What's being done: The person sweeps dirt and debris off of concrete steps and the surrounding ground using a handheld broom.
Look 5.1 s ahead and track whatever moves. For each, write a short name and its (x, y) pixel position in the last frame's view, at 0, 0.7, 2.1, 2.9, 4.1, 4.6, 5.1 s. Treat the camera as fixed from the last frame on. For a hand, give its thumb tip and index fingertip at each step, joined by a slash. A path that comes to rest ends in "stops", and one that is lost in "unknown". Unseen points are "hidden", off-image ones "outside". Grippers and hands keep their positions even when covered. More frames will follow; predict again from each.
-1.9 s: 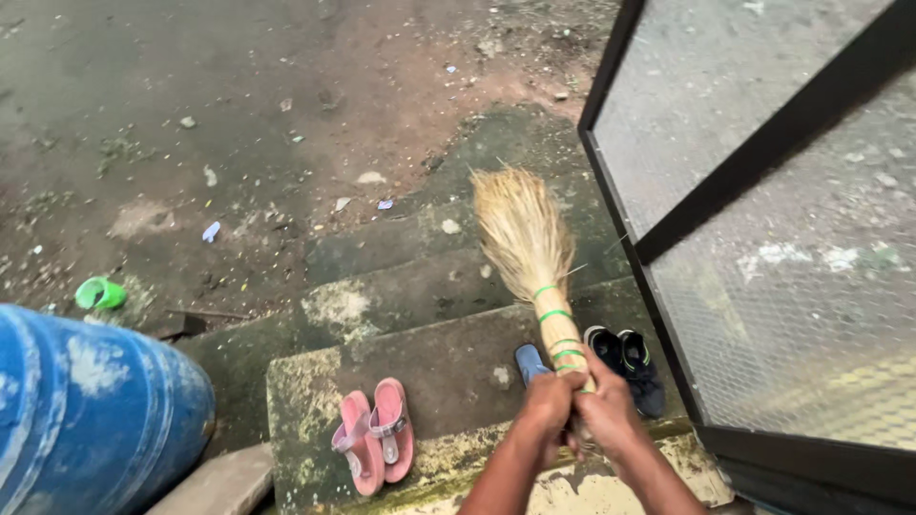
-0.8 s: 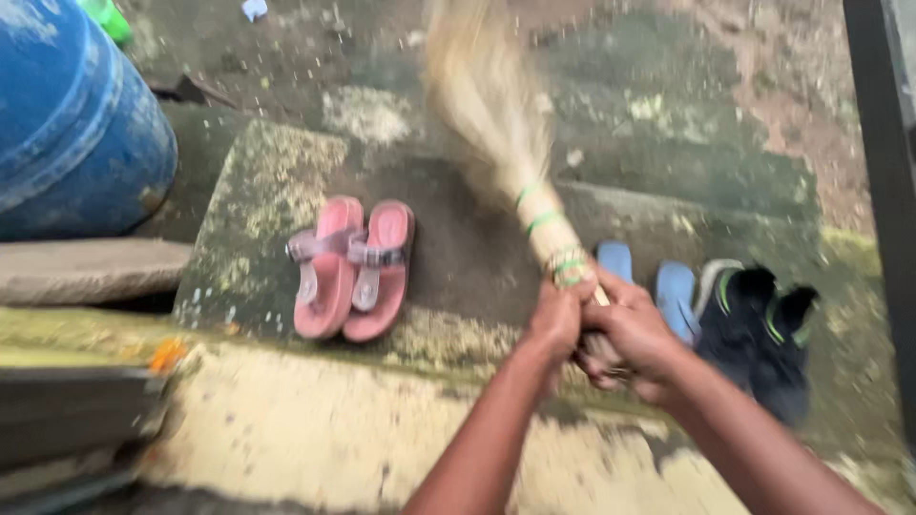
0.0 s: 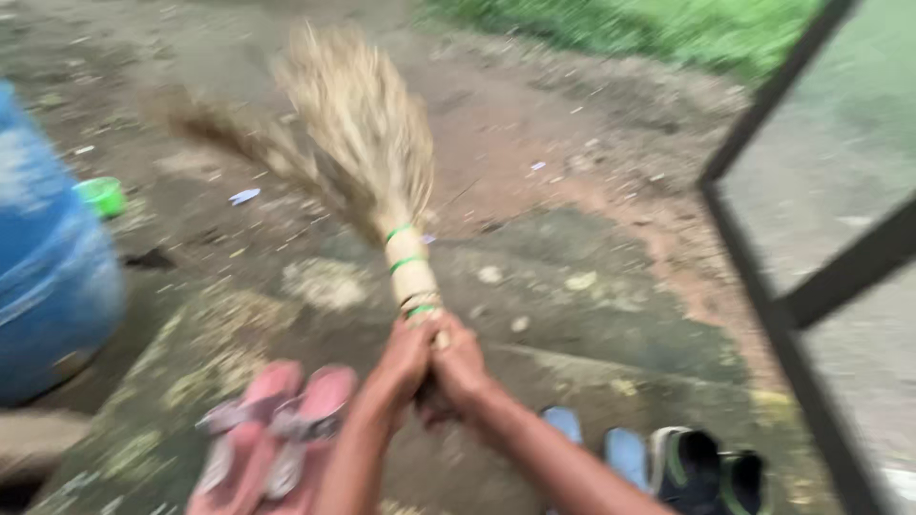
straw hand broom: (395, 229) (472, 332) (320, 287) (445, 242) (377, 189) (372, 263) (434, 325)
left hand: (434, 317)/(444, 333) (510, 361)/(536, 385) (407, 314)/(397, 331) (447, 310)/(455, 314) (407, 260)/(408, 262) (408, 307)/(421, 335) (421, 382)/(431, 412)
right hand: (422, 342)/(413, 337) (505, 364)/(498, 388) (398, 342)/(373, 323) (442, 331)/(438, 306) (404, 295)/(395, 257) (406, 311)/(398, 311) (413, 398)/(409, 400)

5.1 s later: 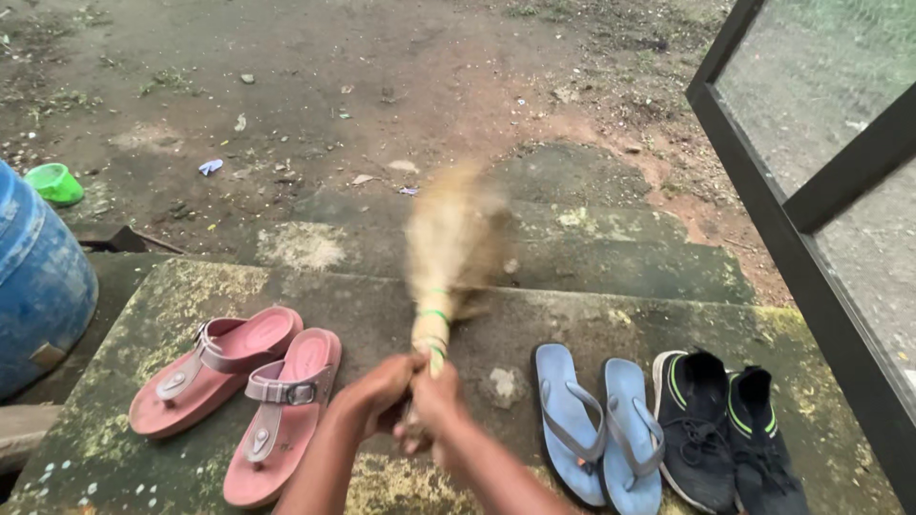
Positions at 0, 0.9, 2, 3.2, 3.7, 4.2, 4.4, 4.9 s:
straw hand broom: (434, 293) (392, 204) (515, 225) (394, 214) (531, 248) (350, 210) (371, 250) (339, 264)
left hand: (425, 354)/(438, 384) (425, 269)/(438, 295) (509, 294)/(510, 311) (428, 293)/(448, 309) (507, 314)/(513, 331) (407, 269)/(428, 290) (425, 289)/(446, 307) (394, 309)/(414, 324)
right hand: (417, 371)/(414, 374) (405, 289)/(407, 281) (485, 312)/(480, 299) (422, 316)/(419, 298) (473, 321)/(478, 309) (396, 288)/(386, 253) (421, 317)/(412, 287) (384, 320)/(392, 302)

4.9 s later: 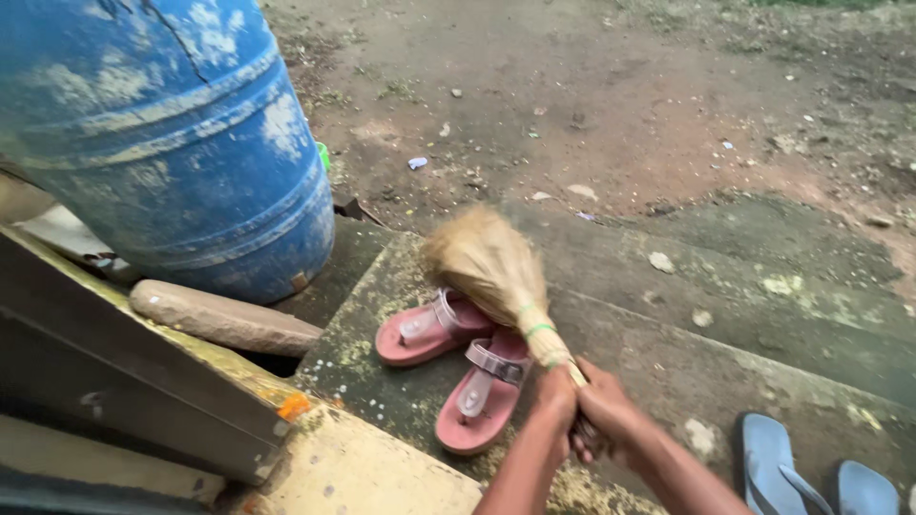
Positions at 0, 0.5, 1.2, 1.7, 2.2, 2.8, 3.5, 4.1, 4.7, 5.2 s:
straw hand broom: (525, 310) (635, 341) (658, 372) (645, 282) (564, 305) (648, 304) (669, 329) (488, 225) (429, 230) (423, 241)
left hand: (569, 363)/(583, 382) (626, 390)/(634, 408) (633, 416)/(647, 432) (613, 360)/(622, 387) (586, 354)/(600, 384) (699, 348)/(725, 373) (650, 401)/(652, 425) (538, 289)/(552, 318) (487, 282)/(497, 307) (430, 284)/(453, 298)
right hand: (567, 374)/(570, 356) (603, 393)/(583, 400) (610, 417)/(603, 416) (612, 377)/(615, 359) (580, 377)/(567, 378) (697, 369)/(674, 360) (631, 417)/(626, 403) (547, 335)/(533, 280) (487, 323)/(476, 270) (474, 283)/(476, 296)

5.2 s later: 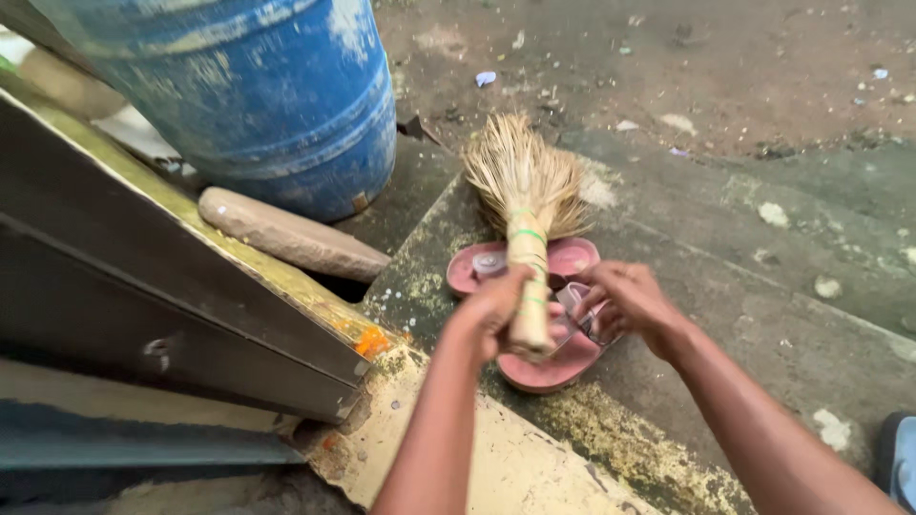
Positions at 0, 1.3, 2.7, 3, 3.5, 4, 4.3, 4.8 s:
straw hand broom: (527, 217) (557, 212) (497, 308) (640, 273) (532, 297) (554, 315) (594, 208) (627, 232)
pink buckled sandal: (565, 343) (618, 324) (755, 459) stops
left hand: (531, 269)/(553, 287) (582, 288)/(562, 308) (568, 313)/(555, 335) (599, 310)/(610, 320) (614, 312)/(629, 331) (630, 310)/(651, 321) (586, 253)/(620, 258) (622, 274)/(647, 293)
right hand: (584, 274)/(578, 285) (566, 307)/(568, 275) (595, 382)/(579, 332) (679, 355)/(675, 317) (583, 331)/(597, 340) (625, 340)/(613, 329) (604, 282)/(618, 257) (630, 302)/(635, 285)

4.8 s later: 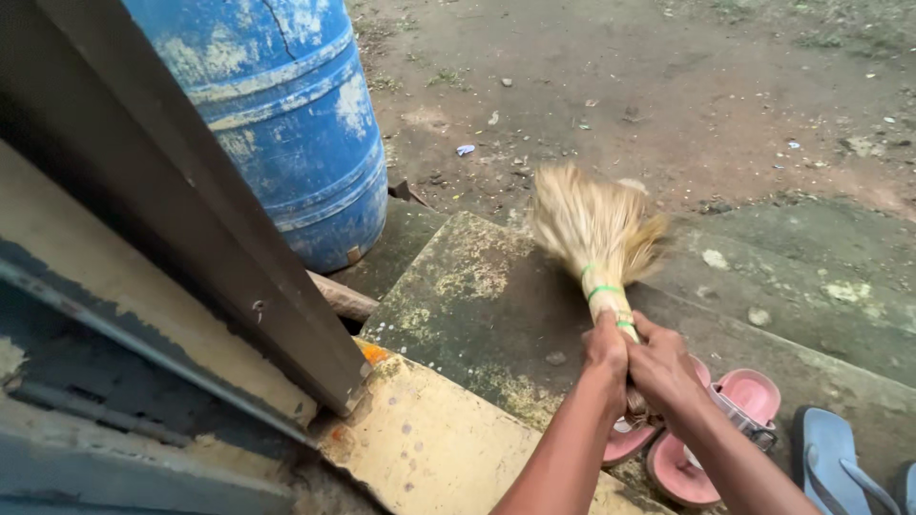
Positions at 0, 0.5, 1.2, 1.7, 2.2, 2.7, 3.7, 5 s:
straw hand broom: (600, 272) (574, 329) (544, 321) (539, 319) (537, 339) (532, 356) (556, 248) (604, 298)
left hand: (601, 311)/(626, 326) (625, 351)/(656, 356) (574, 346)/(600, 364) (533, 337)/(545, 350) (576, 347)/(620, 349) (592, 372)/(623, 389) (575, 298)/(597, 311) (631, 345)/(650, 370)
right hand: (613, 337)/(614, 320) (643, 381)/(638, 375) (590, 372)/(579, 367) (539, 350)/(533, 355) (610, 364)/(603, 367) (602, 396)/(581, 379) (584, 334)/(577, 306) (637, 366)/(632, 352)

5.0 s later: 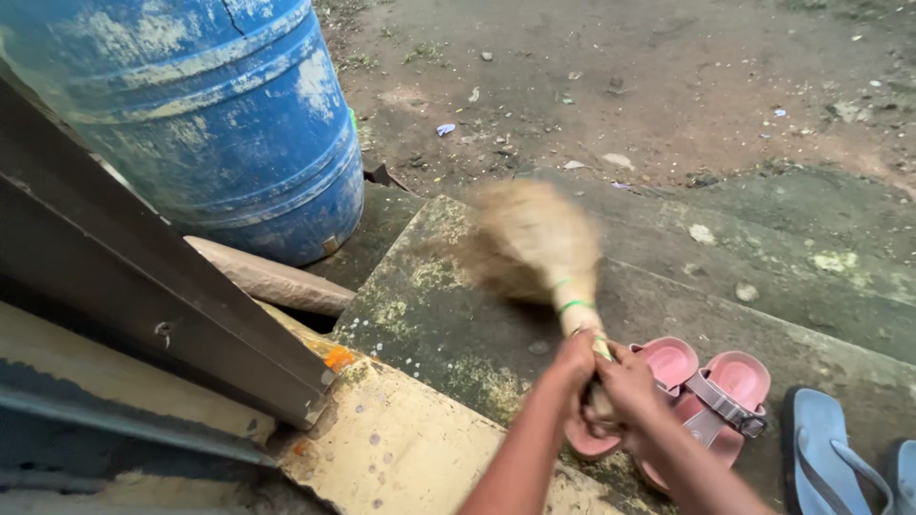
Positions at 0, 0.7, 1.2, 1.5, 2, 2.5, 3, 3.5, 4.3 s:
straw hand broom: (568, 283) (502, 296) (542, 248) (561, 327) (598, 311) (498, 317) (625, 305) (600, 227) (532, 334)
left hand: (593, 332)/(610, 356) (587, 302)/(617, 315) (596, 304)/(623, 323) (657, 345)/(682, 368) (606, 365)/(612, 386) (556, 329)/(566, 334) (626, 350)/(631, 364) (590, 295)/(591, 314) (607, 315)/(623, 336)
right hand: (597, 353)/(593, 338) (606, 326)/(594, 332) (608, 336)/(601, 319) (656, 385)/(654, 386) (589, 379)/(579, 380) (597, 358)/(580, 348) (628, 344)/(616, 341) (582, 313)/(583, 296) (633, 355)/(623, 358)

